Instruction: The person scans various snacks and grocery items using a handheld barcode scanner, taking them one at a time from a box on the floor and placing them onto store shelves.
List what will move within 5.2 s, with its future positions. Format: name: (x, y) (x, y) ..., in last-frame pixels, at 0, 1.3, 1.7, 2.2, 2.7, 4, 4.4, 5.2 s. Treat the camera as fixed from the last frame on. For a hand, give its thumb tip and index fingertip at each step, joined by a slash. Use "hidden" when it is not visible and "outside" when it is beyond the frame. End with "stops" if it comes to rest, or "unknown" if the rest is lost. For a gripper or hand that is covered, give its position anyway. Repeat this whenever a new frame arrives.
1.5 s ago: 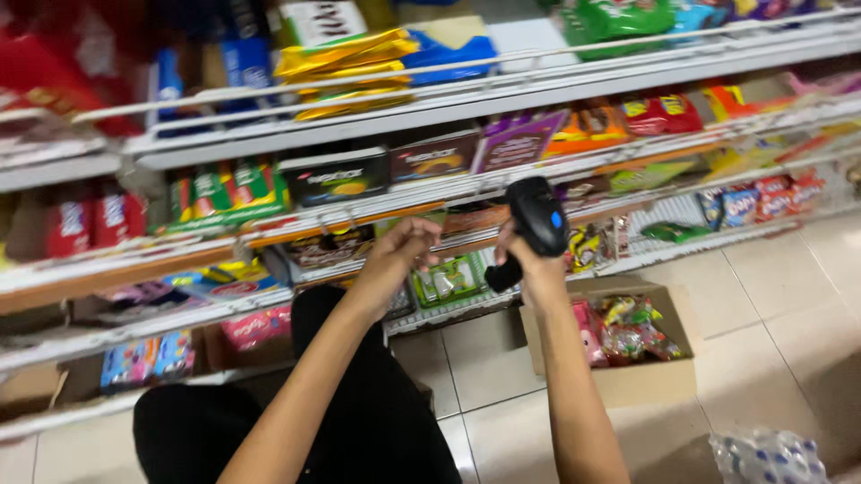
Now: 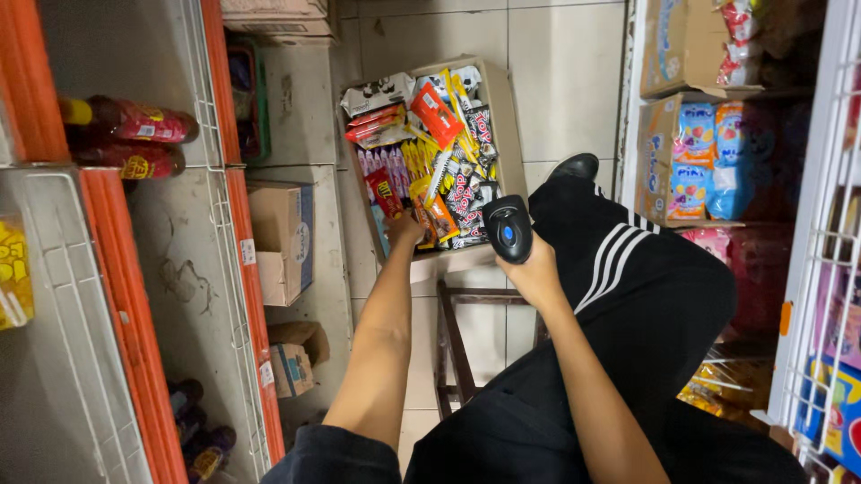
black handheld barcode scanner: (509, 229) (657, 259) outside outside outside outside outside outside
red Ritz cracker packet: (385, 192) (571, 124) outside outside outside outside outside outside
left hand: (417, 223)/(408, 214) (534, 187)/(535, 136) outside outside outside outside outside outside
right hand: (498, 254)/(505, 234) (654, 290)/(671, 256) outside outside outside outside outside outside

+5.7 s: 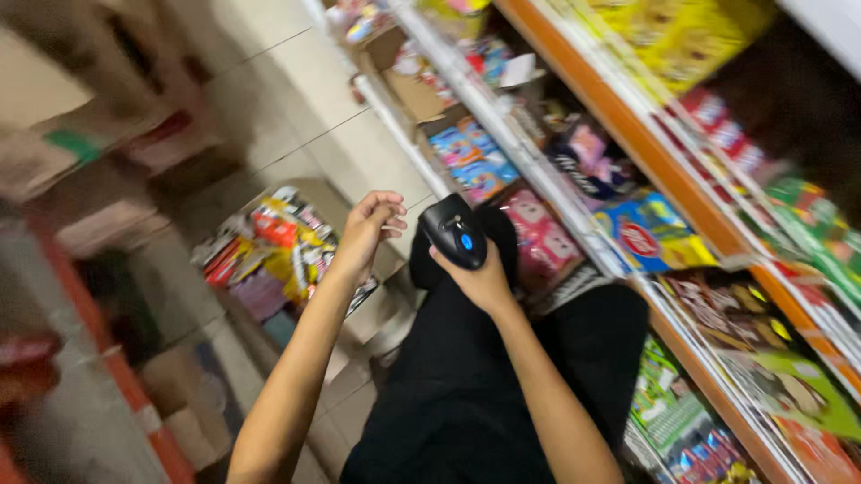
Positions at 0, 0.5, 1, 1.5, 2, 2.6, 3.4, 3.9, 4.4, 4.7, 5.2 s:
black handheld barcode scanner: (455, 233) (375, 234) (382, 230) (380, 230) (380, 232) (378, 235) (365, 210) (376, 198) (549, 216) (686, 316) outside
orange and yellow Lovy bar: hidden hidden (339, 277) (318, 282) (308, 257) (321, 259) (310, 179) (333, 140) (498, 172) (624, 250) (781, 461)
left hand: (391, 210)/(399, 202) (331, 269)/(324, 271) (354, 276)/(321, 294) (340, 282)/(312, 297) (328, 262)/(317, 263) (331, 264)/(334, 263) (284, 179)/(329, 169) (300, 137)/(354, 128) (501, 185)/(508, 162) (632, 237)/(643, 217) (779, 444)/(803, 438)
right hand: (432, 251)/(440, 240) (368, 251)/(375, 237) (375, 246)/(382, 236) (374, 246)/(380, 237) (375, 247)/(380, 236) (377, 251)/(380, 238) (386, 221)/(376, 201) (398, 214)/(383, 184) (496, 233)/(526, 202) (627, 310)/(662, 301) outside

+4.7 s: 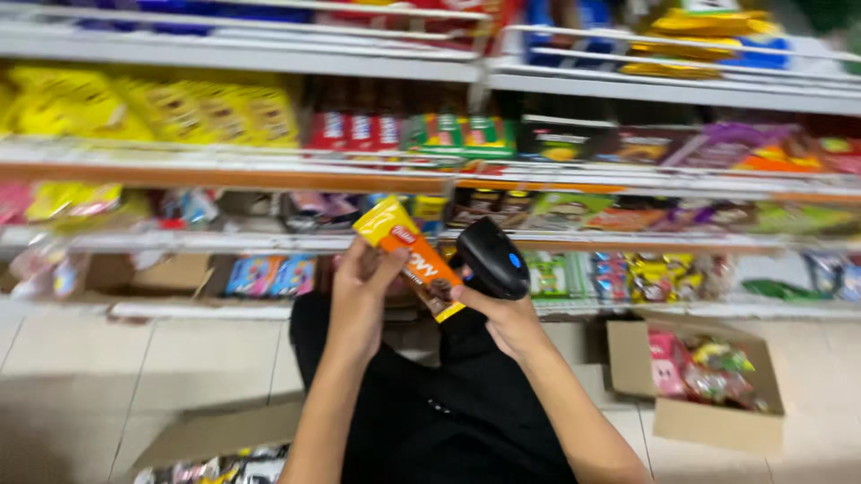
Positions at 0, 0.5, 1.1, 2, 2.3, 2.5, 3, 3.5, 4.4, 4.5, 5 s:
black handheld barcode scanner: (491, 259) (713, 279) outside outside (667, 236) (475, 281) (210, 470) (228, 483) (187, 466) (178, 461) (347, 323)
orange and yellow Lovy bar: (413, 258) (629, 284) outside (816, 169) stops
orange and yellow Lovy bar: hidden hidden hidden hidden hidden hidden hidden outside outside outside (200, 366)
left hand: (400, 254)/(394, 231) (609, 284)/(615, 264) (781, 249)/(790, 221) (776, 219)/(786, 200) (591, 233)/(602, 224) (419, 272)/(431, 259) outside/(180, 479) outside outside outside/(93, 479) (209, 395)/(211, 354)
right hand: (458, 295)/(471, 264) (683, 283)/(690, 273) outside (847, 187)/(847, 184) (638, 246)/(643, 228) (463, 310)/(463, 295) (233, 474)/(201, 465) (242, 482)/(222, 478) (216, 453)/(188, 453) (208, 449)/(172, 444) (342, 360)/(341, 329)

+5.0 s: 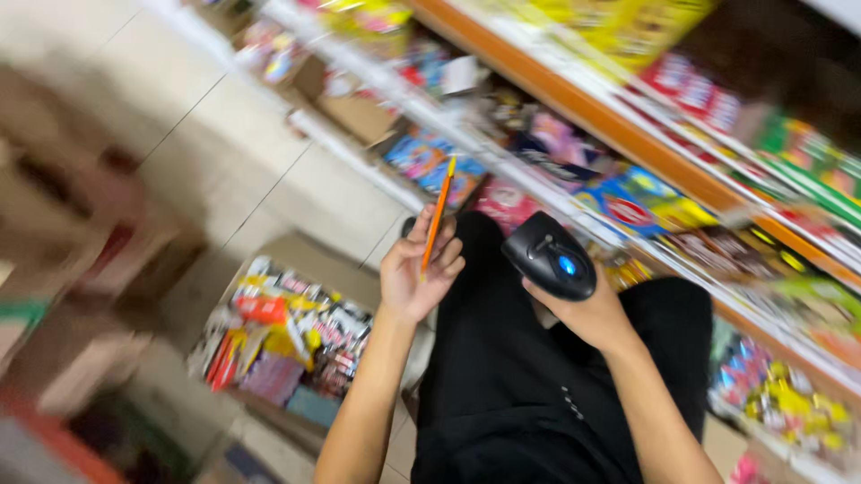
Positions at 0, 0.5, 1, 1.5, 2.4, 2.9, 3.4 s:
black handheld barcode scanner: (550, 257) outside outside outside outside outside outside
orange and yellow Lovy bar: (439, 216) (763, 371) outside outside outside stops
left hand: (419, 245)/(434, 210) (769, 381)/(819, 394) outside outside outside outside outside
right hand: (526, 287)/(537, 258) (824, 359)/(858, 352) outside outside outside outside outside

